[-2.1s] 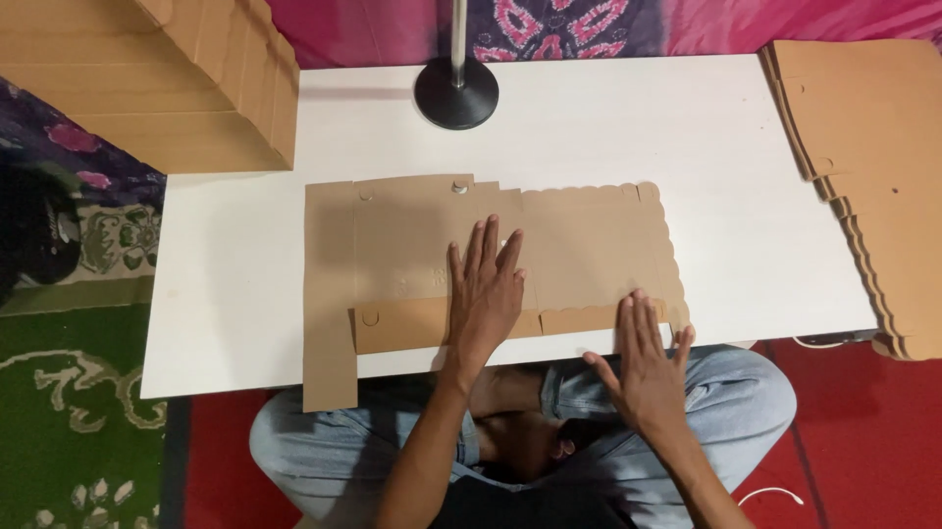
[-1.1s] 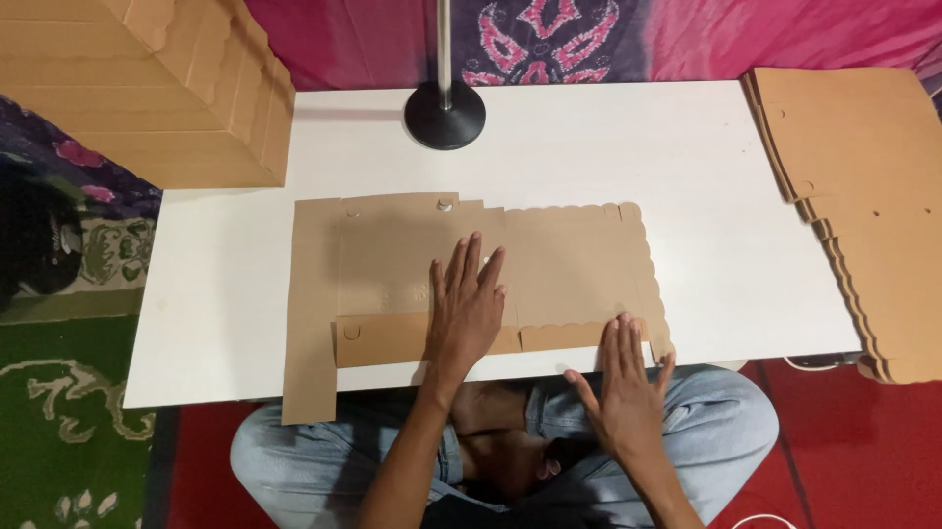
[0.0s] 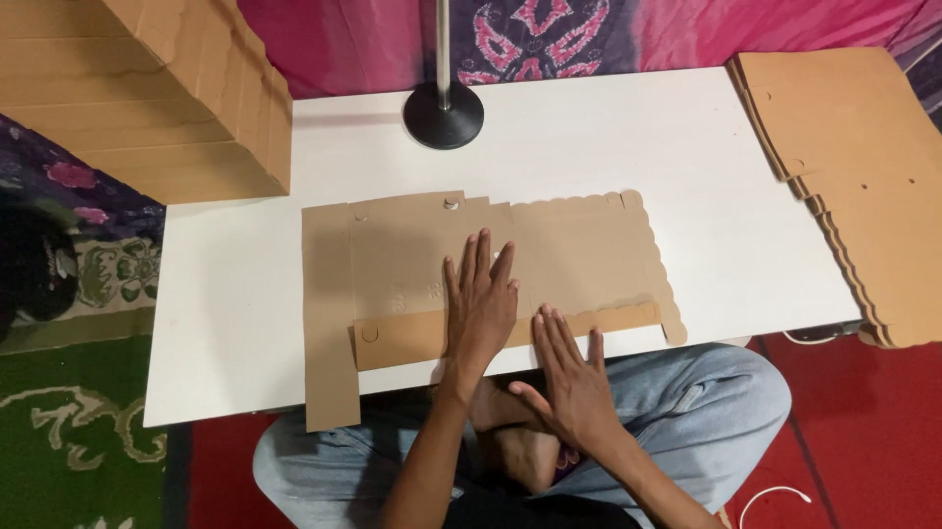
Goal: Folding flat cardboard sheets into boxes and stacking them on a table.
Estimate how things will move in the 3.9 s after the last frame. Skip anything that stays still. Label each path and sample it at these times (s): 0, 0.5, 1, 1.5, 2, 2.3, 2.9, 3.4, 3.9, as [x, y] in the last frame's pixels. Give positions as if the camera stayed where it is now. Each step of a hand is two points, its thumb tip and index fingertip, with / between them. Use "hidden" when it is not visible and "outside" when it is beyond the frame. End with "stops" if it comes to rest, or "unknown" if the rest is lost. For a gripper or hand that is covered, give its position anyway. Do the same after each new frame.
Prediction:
left hand: [515, 282]/[512, 247] [519, 283]/[515, 248] [518, 288]/[511, 247] [520, 286]/[510, 246] [519, 286]/[511, 247] [520, 288]/[511, 248] [514, 286]/[511, 250] [518, 287]/[514, 252] [584, 316]/[566, 258]
right hand: [505, 385]/[534, 318] [557, 339]/[602, 285] [552, 348]/[584, 285] [495, 372]/[529, 304] [586, 346]/[628, 293] [514, 371]/[552, 305] [578, 328]/[623, 282] [553, 355]/[587, 301] [674, 302]/[673, 273]

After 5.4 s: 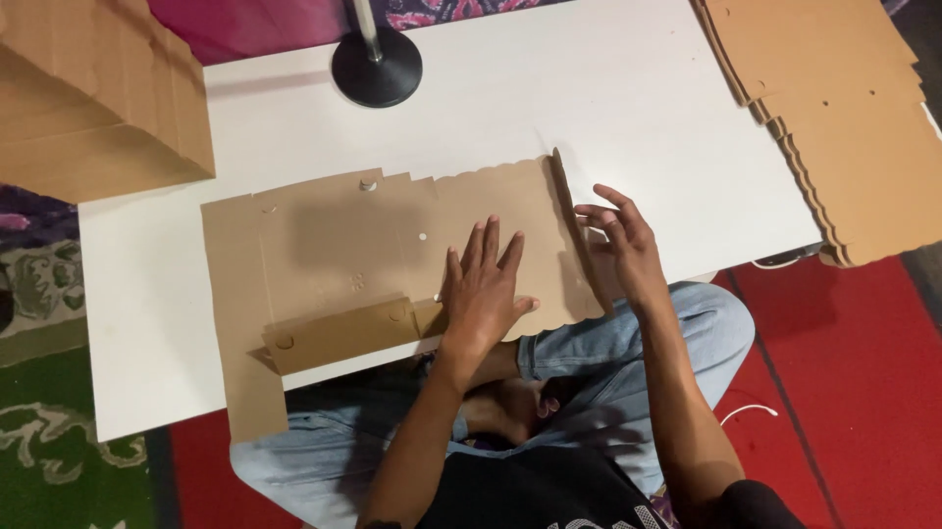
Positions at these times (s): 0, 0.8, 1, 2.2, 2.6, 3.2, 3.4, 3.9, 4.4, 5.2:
flat brown die-cut cardboard box sheet: [412, 269] [406, 292] [400, 272] [389, 265] [380, 273] [384, 270] [382, 269] [387, 268] [389, 263] [376, 267]
left hand: [536, 301]/[520, 236] [454, 355]/[440, 279] [461, 307]/[444, 253] [495, 246]/[478, 202] [485, 239]/[473, 198] [489, 243]/[472, 200] [489, 244]/[473, 199] [491, 245]/[474, 199] [493, 237]/[473, 194] [491, 243]/[479, 201]
right hand: [605, 211]/[598, 185] [576, 226]/[563, 203] [561, 229]/[548, 194] [497, 200]/[513, 159] [494, 256]/[523, 199] [488, 216]/[515, 160] [484, 199]/[515, 146] [518, 325]/[548, 259] [486, 185]/[518, 132] [494, 227]/[528, 173]

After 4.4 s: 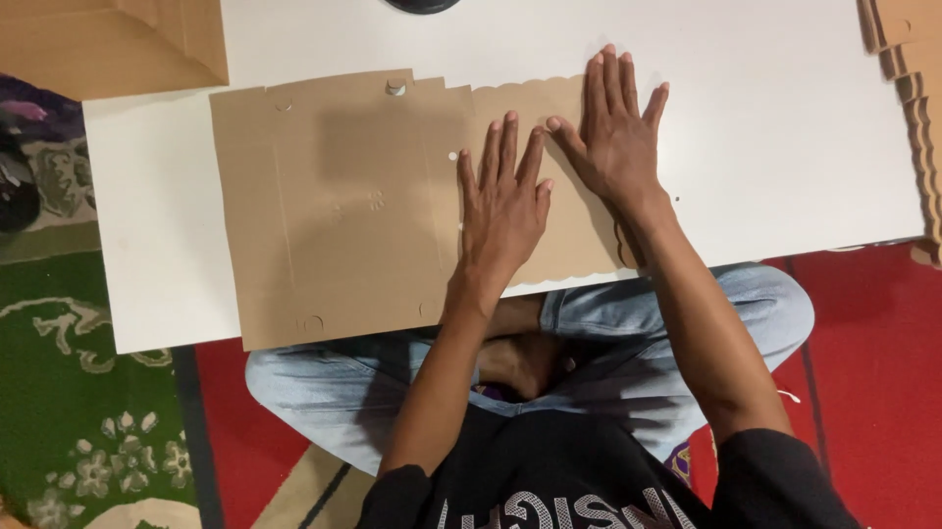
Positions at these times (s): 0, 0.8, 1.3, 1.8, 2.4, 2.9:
right hand: [553, 119]/[599, 58] [555, 171]/[602, 110] [563, 278]/[606, 211] [551, 134]/[594, 71] [548, 149]/[588, 90] [565, 268]/[606, 203]

